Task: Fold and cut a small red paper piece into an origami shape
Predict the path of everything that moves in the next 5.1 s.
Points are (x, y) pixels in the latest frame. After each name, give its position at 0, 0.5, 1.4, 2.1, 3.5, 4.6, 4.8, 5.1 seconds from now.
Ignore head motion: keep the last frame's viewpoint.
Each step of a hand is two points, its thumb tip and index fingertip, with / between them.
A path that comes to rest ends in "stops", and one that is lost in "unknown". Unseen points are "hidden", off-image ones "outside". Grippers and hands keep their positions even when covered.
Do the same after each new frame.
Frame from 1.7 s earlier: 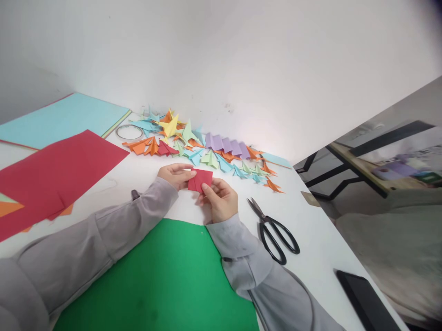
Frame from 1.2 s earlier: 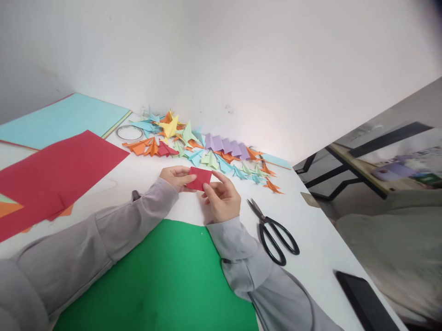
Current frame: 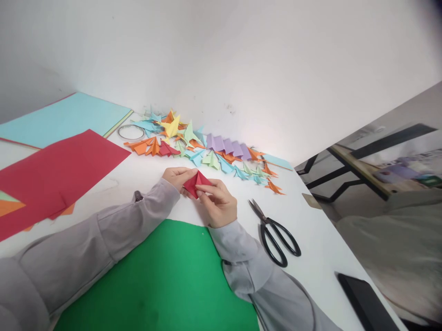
small red folded paper: (197, 184) (196, 186) (195, 192) stops
left hand: (203, 171)/(199, 177) (206, 179)/(201, 178) (203, 178)/(200, 180) (204, 183)/(200, 181) (203, 184)/(201, 182) (202, 176)/(197, 184) (201, 168)/(195, 185) (205, 185)/(199, 187)
right hand: (199, 191)/(195, 186) (199, 185)/(200, 185) (197, 188)/(200, 190) (199, 188)/(200, 190) (195, 190)/(202, 193) stops

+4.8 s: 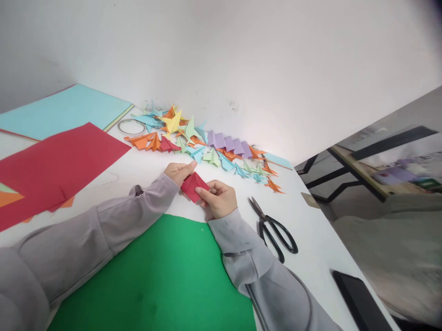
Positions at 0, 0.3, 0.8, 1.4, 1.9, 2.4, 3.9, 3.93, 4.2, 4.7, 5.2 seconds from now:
small red folded paper: (194, 187) (194, 189) (195, 189) (196, 194) (196, 192) (196, 195) (201, 196) (201, 196) (206, 195) (208, 191) (210, 191)
left hand: (201, 163)/(195, 180) (205, 181)/(199, 183) (204, 180)/(200, 183) (205, 183)/(203, 173) (203, 177)/(203, 172) (203, 185)/(204, 174) (206, 192)/(207, 178) stops
right hand: (194, 187)/(201, 190) (195, 187)/(201, 191) (196, 186)/(198, 192) (197, 188)/(202, 195) (200, 187)/(205, 196) (200, 188)/(200, 194) (203, 181)/(203, 188) (203, 181)/(203, 188) (208, 178)/(210, 192) (214, 175)/(215, 189) (217, 174)/(218, 188)

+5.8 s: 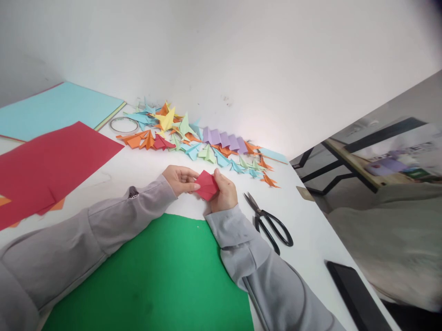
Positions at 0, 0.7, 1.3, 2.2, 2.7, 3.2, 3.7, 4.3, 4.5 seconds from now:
small red folded paper: (206, 186) (203, 180) (201, 181) (201, 180) (203, 184) (206, 182) (199, 182) (193, 190) (191, 188)
left hand: (204, 190)/(201, 178) (202, 182)/(198, 174) (201, 186)/(198, 172) (201, 182)/(204, 177) (206, 191)/(192, 179) (207, 193)/(193, 178) (199, 177)/(189, 170) (201, 181)/(191, 171) (199, 174)/(190, 168)
right hand: (214, 169)/(209, 182) (202, 174)/(203, 182) (204, 173)/(205, 186) (204, 179)/(204, 183) (204, 173)/(202, 184) (208, 171)/(205, 180) (201, 179)/(204, 184) (195, 183)/(200, 193) (193, 182)/(203, 197)

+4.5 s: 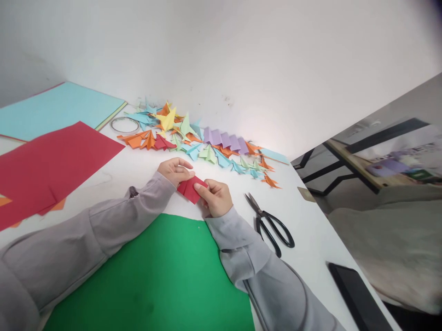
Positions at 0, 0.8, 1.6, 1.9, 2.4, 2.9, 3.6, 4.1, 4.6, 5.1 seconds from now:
small red folded paper: (191, 188) (190, 192) (189, 186) (189, 181) (188, 187) (192, 179) (196, 184) (194, 187) (201, 178) (198, 182)
left hand: (200, 175)/(191, 169) (201, 177)/(195, 171) (196, 171)/(190, 166) (197, 167)/(190, 165) (193, 170)/(192, 166) (197, 165)/(191, 164) (202, 177)/(194, 171) (198, 170)/(191, 177) (202, 184)/(196, 173) (204, 181)/(198, 172)
right hand: (194, 183)/(204, 198) (194, 182)/(196, 194) (193, 186)/(193, 187) (195, 182)/(198, 193) (193, 186)/(196, 196) (199, 180)/(203, 192) (190, 186)/(194, 189) (187, 190)/(192, 193) (205, 174)/(200, 181) (200, 177)/(201, 194)

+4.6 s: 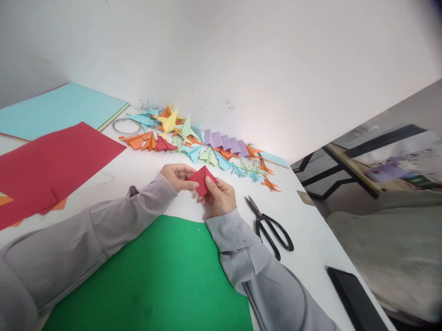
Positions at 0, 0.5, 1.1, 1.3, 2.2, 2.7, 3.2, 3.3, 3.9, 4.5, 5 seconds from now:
small red folded paper: (202, 180) (198, 184) (194, 188) (192, 187) (205, 172) (195, 176) (195, 175) (196, 175) (203, 178) (200, 180) (198, 185)
left hand: (203, 186)/(196, 175) (205, 183)/(199, 174) (203, 171)/(192, 181) (199, 166)/(189, 179) (201, 168)/(189, 171) (198, 172)/(191, 169) (193, 175)/(185, 171) (196, 176)/(186, 172) (201, 189)/(208, 178) (201, 177)/(197, 174) (200, 178)/(198, 172)
right hand: (205, 176)/(200, 183) (200, 178)/(201, 196) (188, 190)/(190, 198) (197, 182)/(194, 200) (207, 178)/(205, 176) (211, 179)/(209, 174) (197, 184)/(208, 171) (201, 182)/(209, 171) (205, 180)/(206, 174) stops

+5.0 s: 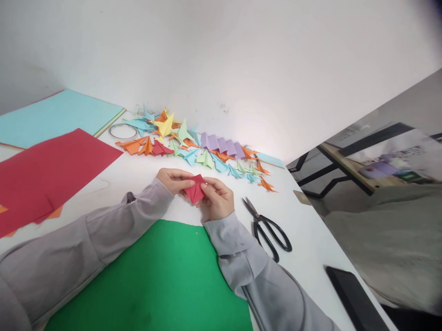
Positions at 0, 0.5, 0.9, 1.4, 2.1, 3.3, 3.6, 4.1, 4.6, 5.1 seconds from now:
left hand: (197, 182)/(195, 176) (198, 185)/(197, 179) (198, 185)/(195, 179) (198, 184)/(194, 179) (189, 180)/(193, 175) (199, 179)/(197, 181) (200, 184)/(197, 181) (198, 181)/(196, 184) (198, 183)/(194, 188) (198, 186)/(195, 187)
right hand: (201, 184)/(200, 180) (197, 186)/(199, 183) (197, 185)/(198, 184) (198, 184)/(198, 185) (202, 183)/(200, 182) (201, 184)/(200, 181) (201, 184)/(200, 180) (200, 182)/(199, 185) (198, 182)/(198, 190) (199, 184)/(198, 193)

